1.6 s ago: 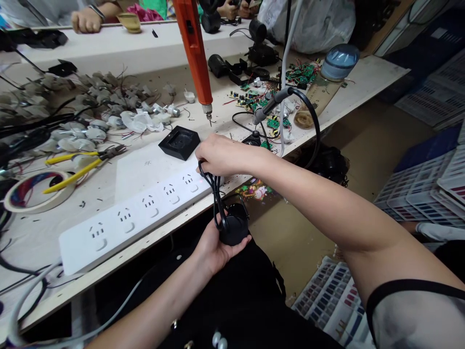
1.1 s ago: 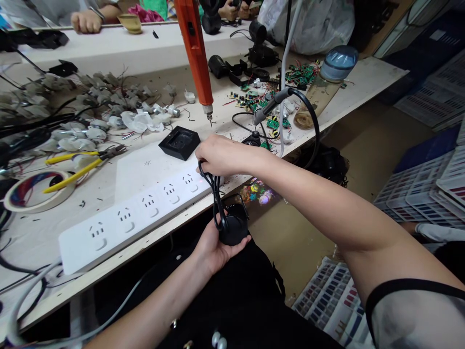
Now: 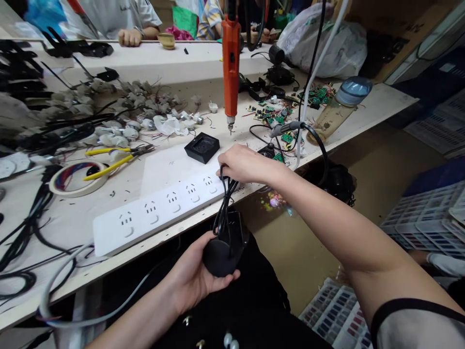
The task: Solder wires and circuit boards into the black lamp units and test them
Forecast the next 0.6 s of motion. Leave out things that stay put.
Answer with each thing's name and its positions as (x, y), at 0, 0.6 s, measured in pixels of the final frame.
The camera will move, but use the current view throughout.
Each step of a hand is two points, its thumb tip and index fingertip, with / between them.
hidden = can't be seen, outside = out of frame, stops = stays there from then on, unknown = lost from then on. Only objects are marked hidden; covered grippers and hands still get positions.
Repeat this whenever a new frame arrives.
black lamp unit with power cord: (222, 256) (192, 290)
left hand: (223, 234)/(233, 243) (192, 256)/(209, 276)

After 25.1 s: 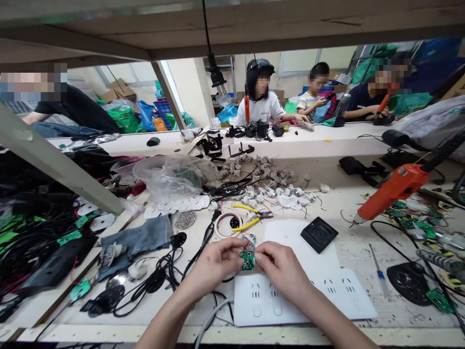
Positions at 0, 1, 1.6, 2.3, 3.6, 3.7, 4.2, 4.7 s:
green circuit board wired to a motor and disc assembly: (248, 254) (245, 254) (243, 257) (253, 244) (245, 246) (245, 247) (247, 247) (265, 237)
left hand: (246, 262)/(249, 246) (244, 266)/(245, 251) (240, 273)/(244, 267) (253, 272)/(250, 258) (244, 245)/(246, 238) (244, 247)/(247, 239) (241, 245)/(244, 237) (250, 242)/(250, 229)
right hand: (259, 254)/(253, 262) (252, 258)/(251, 265) (251, 252)/(237, 232) (256, 247)/(261, 230) (248, 257)/(253, 239) (249, 258)/(252, 241) (259, 253)/(253, 247) (275, 236)/(279, 230)

